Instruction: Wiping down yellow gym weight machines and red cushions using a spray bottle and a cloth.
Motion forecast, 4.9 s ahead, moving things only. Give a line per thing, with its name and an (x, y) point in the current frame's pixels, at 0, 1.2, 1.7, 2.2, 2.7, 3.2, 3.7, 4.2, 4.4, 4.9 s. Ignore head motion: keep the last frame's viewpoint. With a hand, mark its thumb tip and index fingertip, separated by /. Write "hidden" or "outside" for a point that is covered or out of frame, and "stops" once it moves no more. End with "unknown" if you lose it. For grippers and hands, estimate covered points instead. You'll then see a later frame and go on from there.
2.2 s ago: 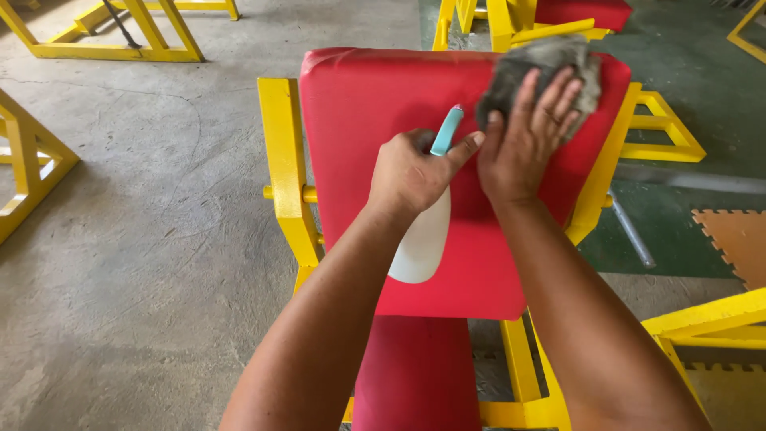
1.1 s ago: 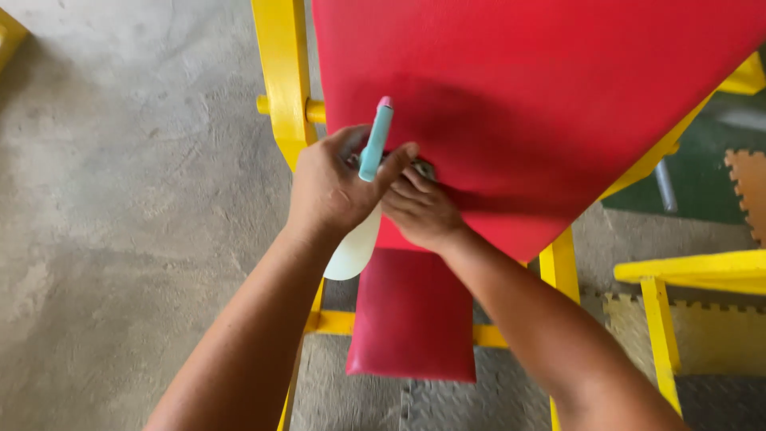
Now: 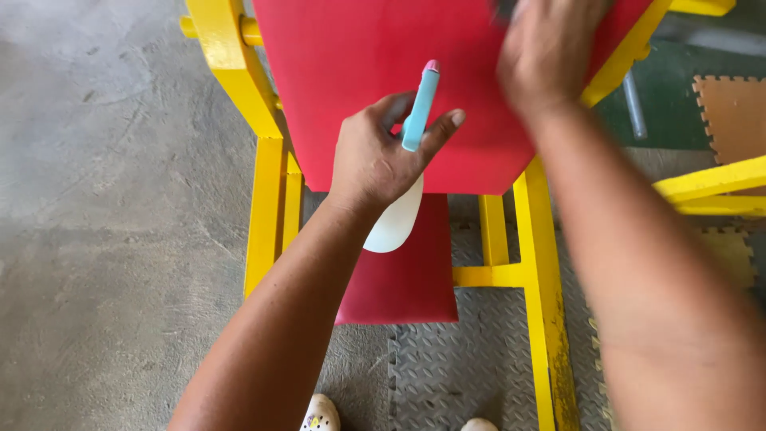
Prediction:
white spray bottle with teal nozzle: (402, 174) (306, 167) (349, 202) (362, 289) (371, 297) (367, 311) (344, 330) (346, 327) (365, 338) (380, 343)
grey cleaning cloth: hidden hidden (411, 43) (400, 226) (388, 202) (406, 215) (345, 259) (361, 277) (426, 277) (387, 293)
left hand: (462, 121)/(422, 113) (345, 117)/(315, 126) (385, 164)/(361, 166) (387, 256)/(371, 255) (393, 266)/(377, 272) (386, 273)/(366, 287) (358, 291)/(351, 296) (363, 291)/(352, 297) (383, 304)/(367, 299) (400, 308)/(383, 310)

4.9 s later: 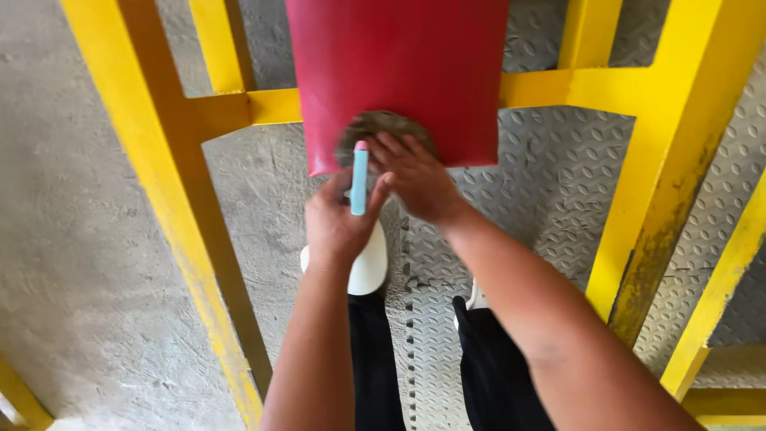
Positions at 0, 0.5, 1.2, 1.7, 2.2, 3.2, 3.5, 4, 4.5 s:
white spray bottle with teal nozzle: (363, 230) (453, 200) (344, 165) (352, 271) hidden hidden hidden hidden hidden
grey cleaning cloth: (383, 136) (476, 108) (343, 55) (471, 142) outside hidden hidden hidden outside
left hand: (391, 180)/(368, 178) (496, 158)/(467, 148) (378, 112)/(356, 104) (419, 201)/(382, 180) unknown
right hand: (388, 175)/(368, 153) (447, 149)/(463, 107) (345, 100)/(335, 58) (463, 170)/(473, 144) outside unknown

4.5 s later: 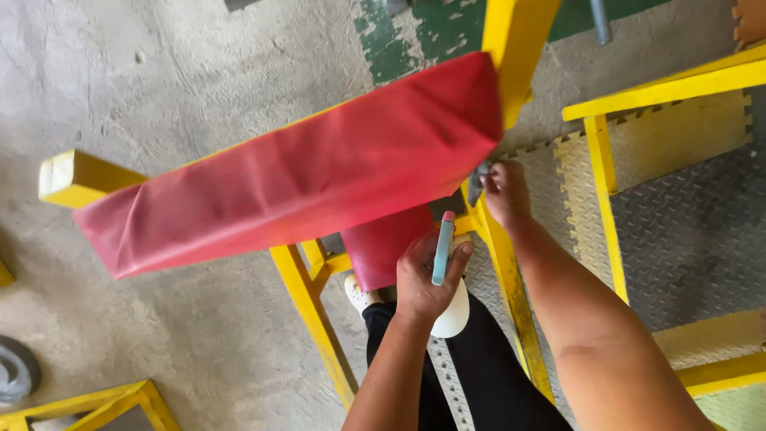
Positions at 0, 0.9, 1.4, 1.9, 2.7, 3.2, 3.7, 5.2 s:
white spray bottle with teal nozzle: (445, 287) (167, 358) (139, 336) (170, 334) (429, 357) (482, 315) (476, 280) (452, 257)
grey cleaning cloth: (479, 181) (228, 257) (78, 174) (187, 211) (533, 300) (536, 271) (523, 265) (494, 201)
left hand: (469, 249)/(454, 240) (162, 316)/(159, 306) (133, 295)/(134, 287) (174, 297)/(163, 285) (450, 338)/(443, 319) (505, 297)/(496, 290) (500, 263)/(490, 261) (474, 242)/(463, 244)
right hand: (484, 180)/(490, 174) (221, 258)/(228, 251) (82, 185)/(93, 183) (179, 223)/(185, 215) (525, 307)/(532, 310) (533, 279)/(540, 276) (510, 277)/(520, 270) (475, 222)/(481, 194)

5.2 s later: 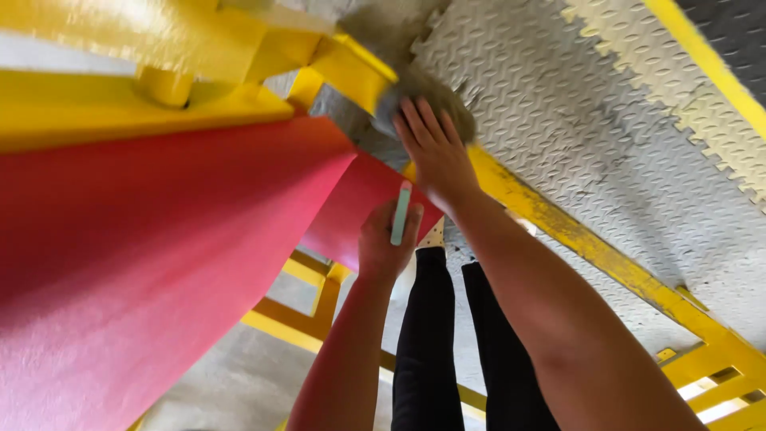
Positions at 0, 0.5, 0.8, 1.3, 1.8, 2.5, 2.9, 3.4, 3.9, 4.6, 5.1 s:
white spray bottle with teal nozzle: (400, 239) (464, 251) (456, 245) (538, 287) (514, 250) (615, 305) (676, 330) (702, 342) (744, 374) outside outside
grey cleaning cloth: (425, 105) (542, 192) (493, 151) (649, 265) (548, 196) (645, 259) (670, 267) (732, 309) (738, 305) outside outside
left hand: (418, 199)/(409, 206) (500, 225)/(481, 215) (488, 223)/(473, 211) (573, 271)/(555, 254) (550, 237)/(537, 220) (650, 301)/(628, 283) (707, 333)/(685, 309) (728, 344)/(705, 324) outside/(744, 349) outside outside
right hand: (420, 151)/(399, 111) (513, 237)/(516, 197) (466, 200)/(471, 158) (613, 285)/(624, 256) (511, 231)/(527, 197) (608, 277)/(631, 249) (634, 283)/(661, 263) (693, 313)/(733, 300) (708, 315)/(728, 297) outside outside

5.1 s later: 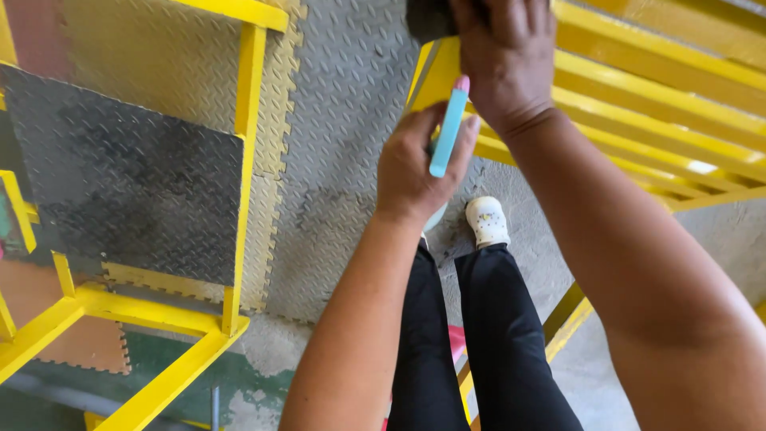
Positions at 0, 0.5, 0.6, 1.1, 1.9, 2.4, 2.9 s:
white spray bottle with teal nozzle: (439, 171) (428, 150) (423, 148) (384, 200) (472, 215) (535, 240) (625, 278)
grey cleaning cloth: (433, 19) outside outside (423, 127) (559, 168) (608, 181) (702, 268)
left hand: (473, 123)/(457, 109) (453, 97)/(443, 82) (449, 99)/(439, 87) (398, 175)/(392, 165) (495, 196)/(486, 186) (556, 223)/(548, 214) (649, 270)/(638, 256)
right hand: (476, 44)/(460, 8) outside outside (406, 153)/(397, 131) (549, 177)/(555, 163) (594, 191)/(598, 177) (690, 273)/(702, 266)

